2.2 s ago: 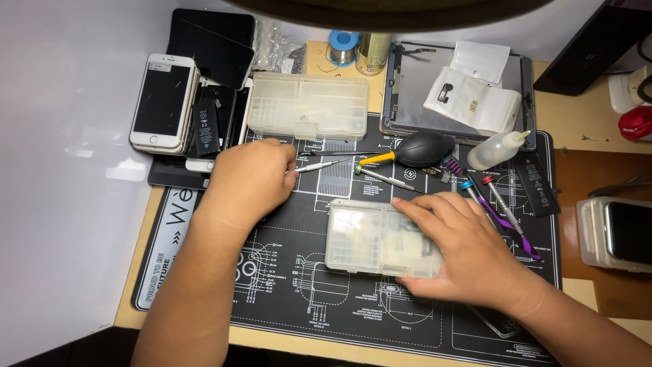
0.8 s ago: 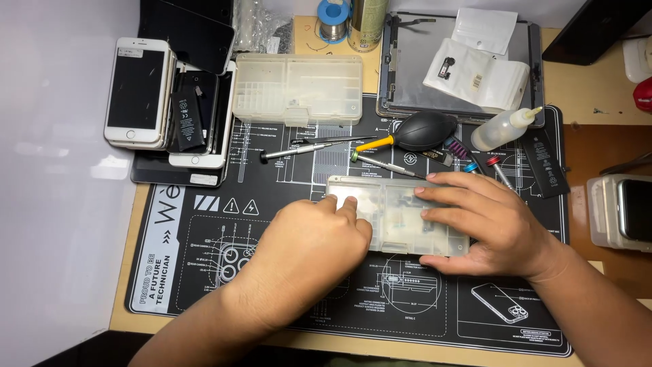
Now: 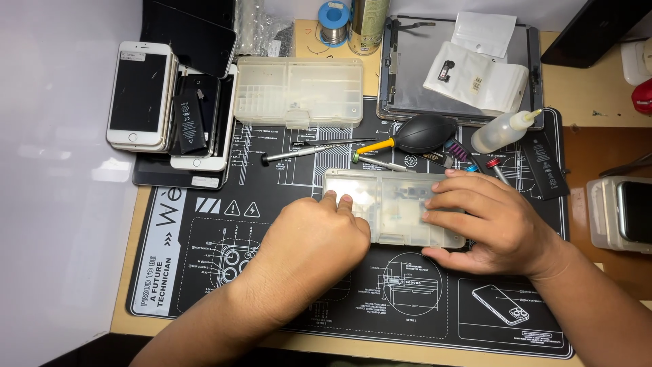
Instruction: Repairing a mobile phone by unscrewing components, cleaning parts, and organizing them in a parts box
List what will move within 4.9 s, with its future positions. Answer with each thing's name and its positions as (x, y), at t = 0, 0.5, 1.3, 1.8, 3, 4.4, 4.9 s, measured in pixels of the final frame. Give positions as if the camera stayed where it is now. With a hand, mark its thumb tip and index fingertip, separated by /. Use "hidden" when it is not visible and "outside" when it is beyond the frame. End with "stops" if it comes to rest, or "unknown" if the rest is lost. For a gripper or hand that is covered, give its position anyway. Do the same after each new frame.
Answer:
translucent parts box with small components: (394, 208) (395, 208) (395, 208) (394, 209) (395, 208) (384, 229) (389, 219)
left hand: (340, 231)/(344, 236) (335, 231)/(344, 227) (373, 256)/(391, 167) (374, 256)/(389, 166) (380, 253)/(389, 165) (393, 257)/(362, 200) (396, 203)/(369, 187)
right hand: (420, 251)/(426, 219) (420, 253)/(428, 219) (409, 244)/(399, 234) (398, 247)/(400, 245) (397, 249)/(391, 244) (394, 266)/(419, 252) (415, 247)/(458, 223)

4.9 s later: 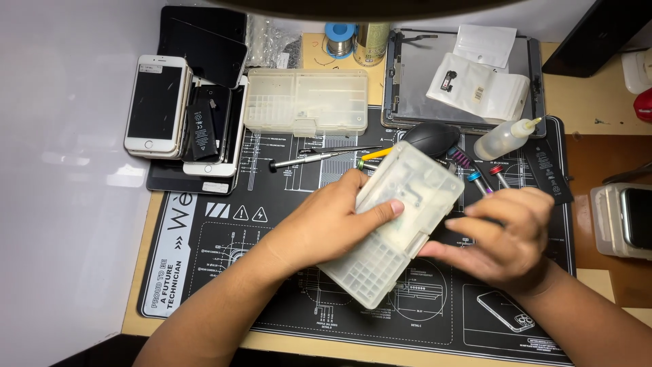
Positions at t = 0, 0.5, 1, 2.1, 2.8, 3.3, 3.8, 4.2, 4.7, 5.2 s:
translucent parts box with small components: (392, 223) (413, 205) (407, 265) (406, 257) (404, 257) (404, 257) (406, 255) (401, 237) (386, 243) (397, 237)
left hand: (399, 207)/(373, 192) (410, 206)/(394, 169) (391, 216)/(398, 190) (403, 218)/(391, 218) (403, 212)/(388, 219) (395, 199)/(375, 202) (338, 290)/(359, 209) (341, 214)/(348, 173) (405, 230)/(359, 157) (409, 295)/(402, 174)
right hand: (418, 251)/(460, 227) (449, 214)/(425, 185) (431, 252)/(403, 220) (416, 221)/(412, 223) (417, 214)/(426, 232) (414, 229)/(413, 217) (418, 213)/(419, 222) (428, 213)/(424, 220) (416, 237)/(423, 254) (422, 254)/(420, 265)

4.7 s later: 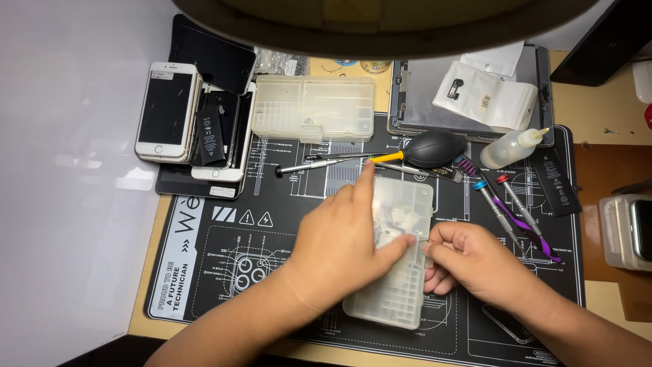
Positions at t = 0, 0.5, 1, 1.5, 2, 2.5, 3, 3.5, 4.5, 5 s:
translucent parts box with small components: (391, 251) (402, 244) (412, 239) (405, 219) (402, 215) (403, 215) (406, 213) (404, 211) stops
left hand: (410, 239)/(366, 165) (414, 304)/(409, 183) (385, 293)/(439, 208) (368, 266)/(399, 183) (365, 255)/(399, 181) (367, 255)/(398, 179) (370, 250)/(396, 185) (369, 239)/(387, 192) (374, 215)/(378, 181) (375, 211)/(379, 179)
right hand: (421, 244)/(428, 262) (428, 262)/(426, 273) (420, 273)/(430, 315) (403, 268)/(435, 297) (400, 271)/(412, 266) (408, 266)/(398, 252) (402, 265)/(399, 253) (434, 234)/(440, 222) (433, 257)/(435, 249) (422, 224)/(421, 219)

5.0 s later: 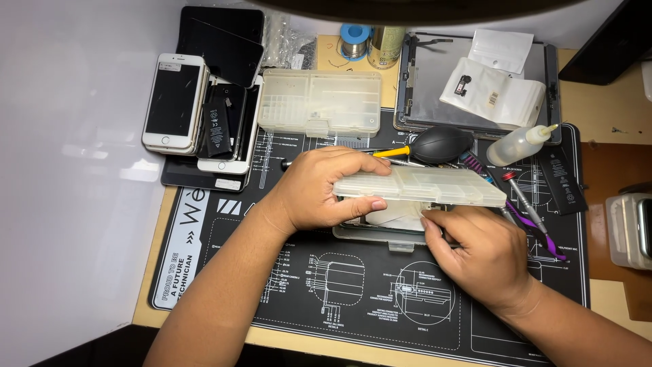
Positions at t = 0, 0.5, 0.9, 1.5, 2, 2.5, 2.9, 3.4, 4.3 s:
crumpled white tissue: (399, 214) (409, 220) (404, 226) (406, 225) (394, 227) (399, 227) (398, 225) (388, 272) (397, 277)
right hand: (428, 219)/(427, 214) (445, 222)/(446, 222) (440, 245)/(438, 230) (409, 295)/(402, 279) (416, 239)/(409, 214) (411, 231)/(411, 209) (421, 242)/(415, 232) (397, 291)/(398, 280) (467, 228)/(469, 231)

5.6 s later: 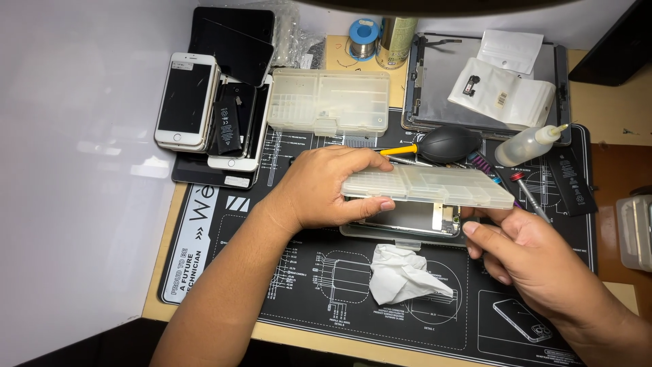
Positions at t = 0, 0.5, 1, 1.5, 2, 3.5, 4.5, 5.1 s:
translucent parts box with small components: (418, 200) (415, 200) (415, 198) (416, 196) (416, 203) (389, 185) (401, 196) (401, 196)
opened mint-green phone: (405, 217) (404, 219) (409, 222) (428, 261) (432, 300) (532, 169) (538, 166) (560, 159)
left hand: (387, 204)/(388, 168) (387, 204)/(387, 168) (386, 205)/(388, 168) (386, 207)/(387, 168) (378, 242)/(395, 178) (364, 225)/(369, 158) (322, 130)/(345, 104) (442, 155)/(430, 131)
right hand: (466, 225)/(453, 224) (455, 214)/(430, 216) (456, 208)/(438, 204) (480, 237)/(450, 226) (492, 265)/(447, 246) (610, 160)/(569, 138) (616, 159)/(577, 134) (643, 157)/(601, 120)

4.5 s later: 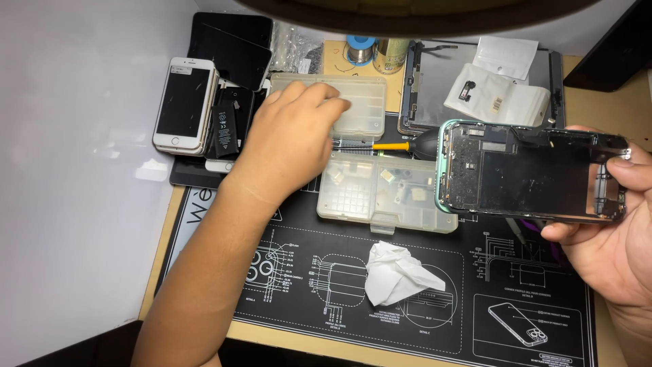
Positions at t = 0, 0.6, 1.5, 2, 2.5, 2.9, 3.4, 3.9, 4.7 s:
translucent parts box with small components: (387, 193) (387, 193) (387, 193) (387, 193) (392, 194) (383, 180) (386, 179) (397, 184) (397, 184)
opened mint-green phone: (532, 171) (552, 164) (549, 169) (552, 169) (552, 168) (544, 171) (543, 169) (546, 166) (546, 164)
black air blower with yellow nozzle: (426, 145) (444, 143) (468, 190) (485, 221) stops
left hand: (321, 133)/(343, 107) (440, 158)/(428, 135) (476, 166)/(489, 170) (394, 141)/(394, 137) (365, 234)/(396, 152) (352, 219)/(385, 135) (397, 211)/(393, 135) (409, 137)/(384, 150) (374, 133)/(373, 135)
right hand: (611, 165)/(572, 139) (637, 162)/(596, 126) (639, 170)/(603, 131) (639, 170)/(601, 133) (636, 167)/(601, 128) (627, 162)/(588, 135) (625, 159)/(589, 136) (630, 157)/(589, 126) (635, 160)/(592, 126)

